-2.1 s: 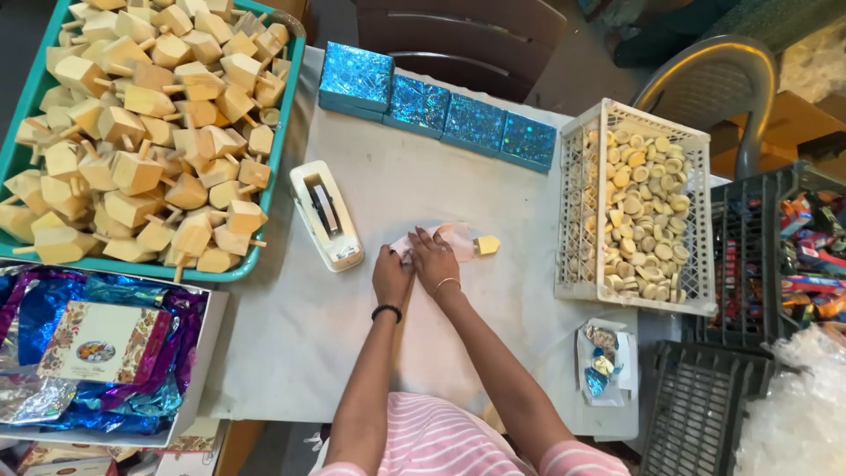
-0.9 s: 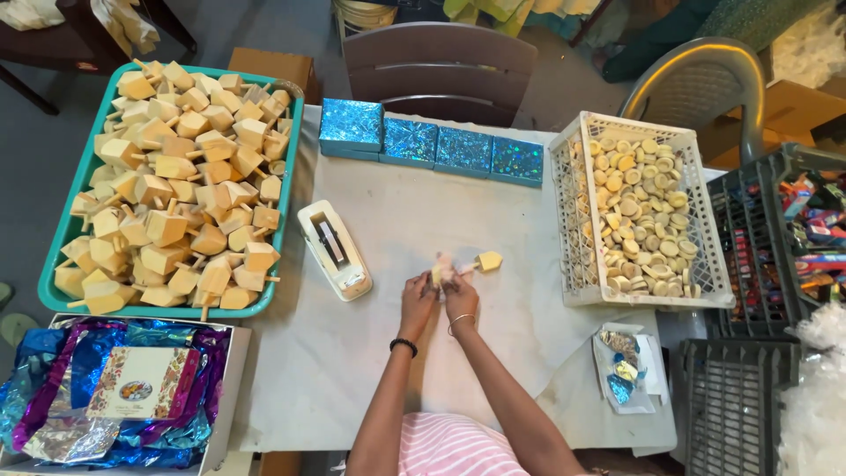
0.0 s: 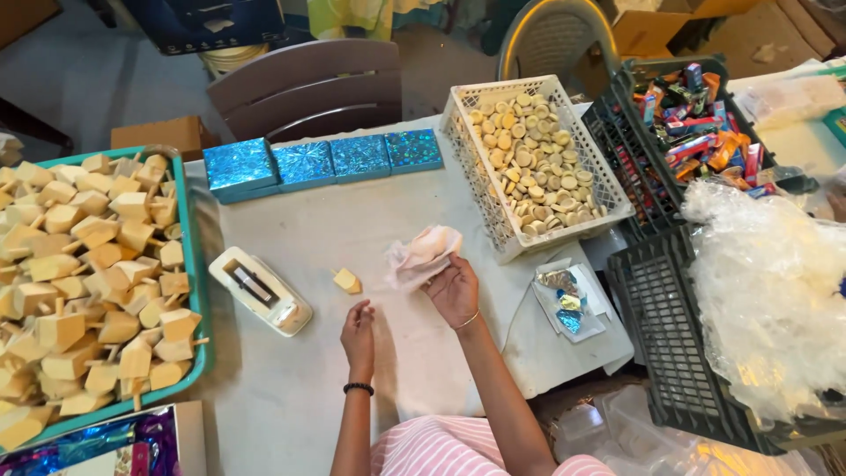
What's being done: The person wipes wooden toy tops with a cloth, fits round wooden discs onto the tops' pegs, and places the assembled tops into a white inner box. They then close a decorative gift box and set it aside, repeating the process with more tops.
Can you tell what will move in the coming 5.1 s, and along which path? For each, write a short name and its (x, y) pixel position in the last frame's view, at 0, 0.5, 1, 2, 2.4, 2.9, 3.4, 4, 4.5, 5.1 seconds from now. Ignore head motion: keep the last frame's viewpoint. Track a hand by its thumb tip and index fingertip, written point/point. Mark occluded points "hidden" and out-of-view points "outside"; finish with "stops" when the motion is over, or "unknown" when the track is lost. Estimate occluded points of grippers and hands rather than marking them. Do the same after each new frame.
pale pink cloth: (423, 257) (417, 274) (435, 271) (467, 264) (395, 267) (419, 283) (417, 256) (415, 302) (403, 286) (388, 299)
wooden toy top: (346, 280) (346, 280) (346, 280) hidden hidden (420, 280) (410, 279) hidden hidden hidden
left hand: (368, 312)/(370, 304) (396, 291)/(395, 287) (370, 283)/(370, 281) (371, 287)/(373, 276) (404, 273)/(397, 250) (407, 283)/(403, 271) (400, 280)/(394, 286) (396, 290)/(397, 293) (391, 290)/(393, 289) (392, 298)/(385, 284)
right hand: (455, 253)/(432, 241) (436, 260)/(419, 258) (426, 269)/(418, 274) (500, 256)/(477, 241) (413, 257)/(402, 244) (437, 251)/(417, 253) (433, 253)/(437, 281) (405, 264)/(397, 276) (411, 263)/(398, 272) (398, 275)/(398, 273)

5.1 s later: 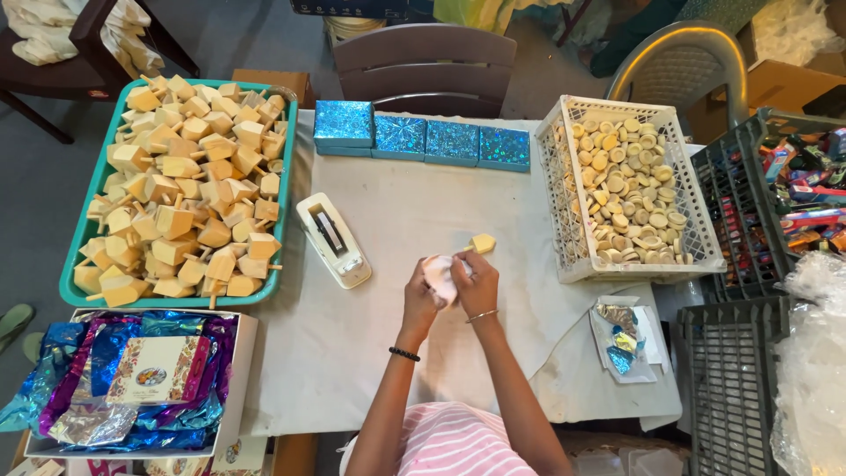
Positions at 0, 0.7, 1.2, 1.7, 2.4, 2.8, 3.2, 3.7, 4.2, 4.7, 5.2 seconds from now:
pale pink cloth: (440, 278) (442, 288) (462, 295) (451, 282) (480, 288) (458, 278) (469, 288) (485, 287) (439, 276) (474, 282) (440, 270)
wooden toy top: hidden hidden hidden hidden hidden hidden hidden (475, 286) (407, 281) (455, 276) (442, 290)
left hand: (444, 278)/(441, 263) (447, 287)/(446, 292) (448, 295)/(453, 287) (446, 295)/(456, 271) (464, 291)/(469, 284) (455, 292)/(456, 297) (461, 297)/(462, 292) (480, 302)/(478, 272) (416, 277)/(408, 277) (464, 282)/(450, 266) (433, 271)/(442, 283)
right hand: (456, 258)/(455, 257) (452, 261)/(445, 267) (467, 264)/(461, 281) (467, 258)/(465, 264) (490, 258)/(471, 267) (459, 263)/(466, 255) (479, 261)/(472, 267) (491, 264)/(475, 262) (468, 256)/(450, 254) (474, 272)/(468, 263) (452, 283)/(453, 271)

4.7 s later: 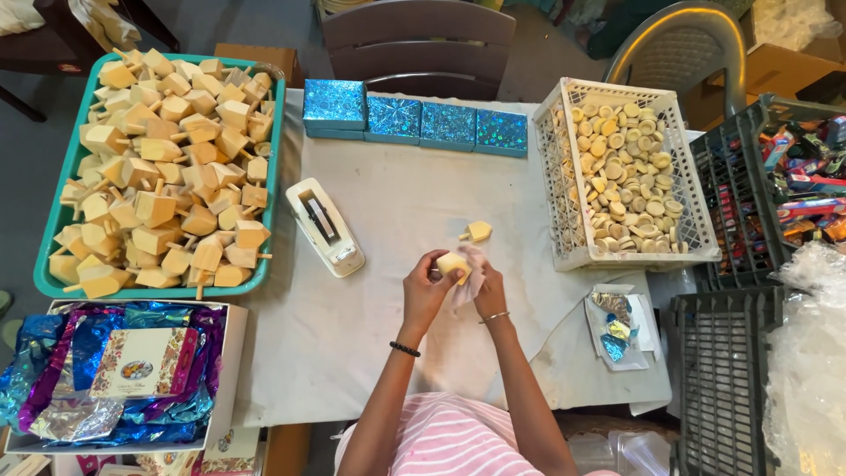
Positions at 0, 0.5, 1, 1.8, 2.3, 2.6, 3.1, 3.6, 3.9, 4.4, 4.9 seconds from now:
pale pink cloth: (471, 272) (437, 260) (458, 309) (462, 268) (460, 256) (468, 253) (468, 261) (458, 258) (476, 246) (458, 244) (474, 277)
wooden toy top: (452, 266) (438, 279) (450, 272) (448, 262) (444, 265) (452, 266) (449, 263) (439, 264) (437, 260) (453, 259) (469, 287)
left hand: (461, 272)/(447, 255) (429, 261)/(438, 272) (461, 279)/(458, 261) (452, 273)/(448, 250) (438, 257)/(448, 260) (445, 277)/(450, 247) (447, 275)/(444, 250) (439, 264)/(444, 259) (441, 271)/(429, 250) (459, 269)/(450, 251) (468, 293)/(474, 268)
right hand: (471, 262)/(465, 253) (449, 273)/(450, 262) (467, 268)/(450, 273) (468, 260)/(470, 255) (476, 264)/(473, 256) (473, 260)/(475, 254) (474, 263)/(478, 254) (468, 264)/(471, 257) (485, 254)/(486, 246) (472, 257)/(464, 243) (469, 257)/(445, 260)

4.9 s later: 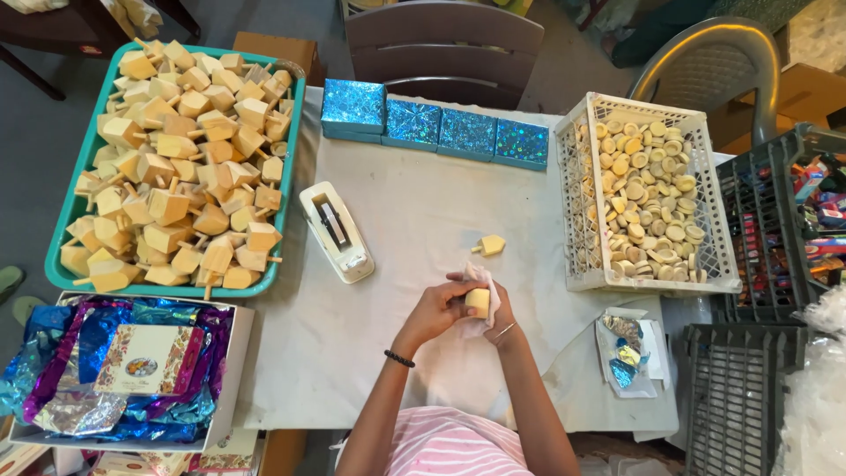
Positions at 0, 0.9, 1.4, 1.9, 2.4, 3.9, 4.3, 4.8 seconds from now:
pale pink cloth: (484, 294) (446, 298) (442, 296) (444, 295) (443, 295) (437, 294) stops
wooden toy top: (477, 303) (401, 219) (368, 184) stops
left hand: (477, 313)/(485, 287) (392, 198)/(390, 185) (419, 171)/(418, 169) (420, 165)/(417, 168) (390, 137)/(391, 141) (276, 129)/(276, 136) (274, 138)/(266, 144) (277, 136)/(271, 149)
right hand: (480, 273)/(454, 274) (449, 299)/(455, 308) (446, 299)/(451, 304) (448, 299)/(453, 304) (445, 301)/(449, 305) stops

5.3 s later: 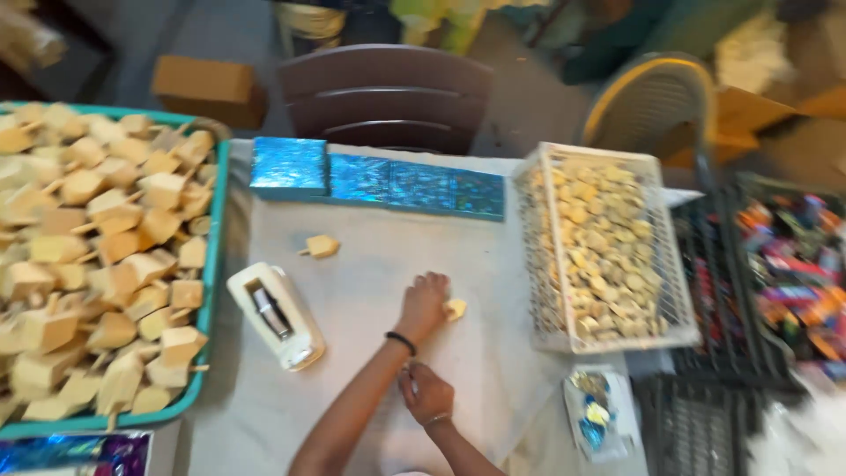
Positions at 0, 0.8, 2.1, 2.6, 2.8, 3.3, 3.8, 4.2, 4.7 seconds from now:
pale pink cloth: (407, 374) (441, 358) (442, 392) (475, 375) (473, 383) (477, 392) (491, 384) (539, 367) (453, 402)
wooden toy top: (455, 309) (374, 392) (411, 433) (448, 435) (471, 411) (476, 409) (482, 406) (487, 404) hidden
left hand: (451, 307)/(445, 284) (377, 370)/(380, 364) (427, 417)/(421, 402) (456, 419)/(450, 406) (483, 407)/(472, 384) (490, 371)/(494, 358) (455, 363)/(456, 352) (482, 379)/(484, 371) (454, 368)/(468, 362)
right hand: (407, 374)/(412, 375) (438, 370)/(439, 365) (467, 390)/(468, 389) (492, 372)/(488, 367) (488, 392)/(482, 385) (525, 392)/(521, 365) (535, 375)/(529, 377) (530, 375)/(530, 369) (473, 430)/(468, 416)

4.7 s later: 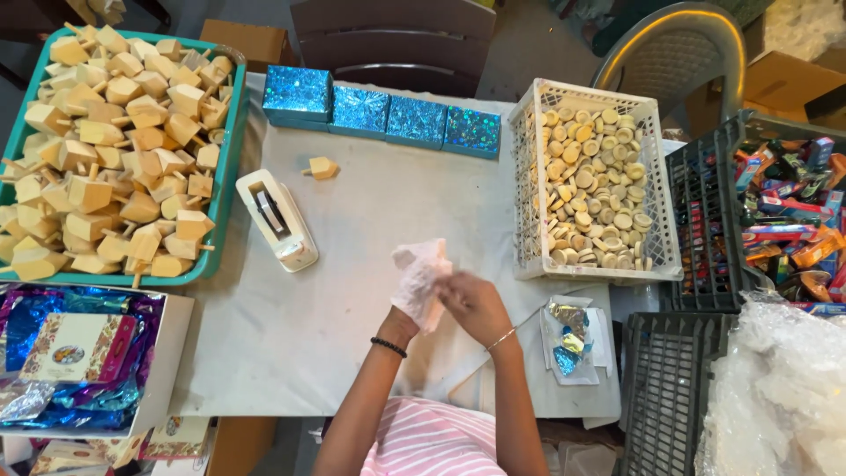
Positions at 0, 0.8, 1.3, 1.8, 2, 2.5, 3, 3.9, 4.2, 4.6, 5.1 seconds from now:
pale pink cloth: (422, 279) (468, 268) (465, 262) (467, 262) (471, 269) (483, 288) (479, 284) (460, 271) (455, 268) (450, 307) (499, 301)
wooden toy top: hidden hidden hidden hidden hidden hidden hidden (445, 264) (423, 269) (449, 280) (362, 198)
left hand: (427, 256)/(441, 253) (462, 283)/(475, 261) (472, 295)/(467, 272) (471, 302)/(461, 283) (471, 307)/(463, 277) (472, 317)/(480, 280) (474, 312)/(480, 273) (454, 281)/(434, 252) (442, 265)/(418, 264) (463, 293)/(439, 268) (370, 191)/(347, 189)
right hand: (434, 292)/(431, 284) (500, 252)/(480, 250) (483, 257)/(473, 251) (474, 261)/(463, 259) (473, 261)/(462, 262) (491, 267)/(471, 267) (494, 265)/(475, 264) (467, 271)/(451, 272) (455, 267)/(457, 279) (465, 278)/(452, 288) (510, 304)/(514, 315)

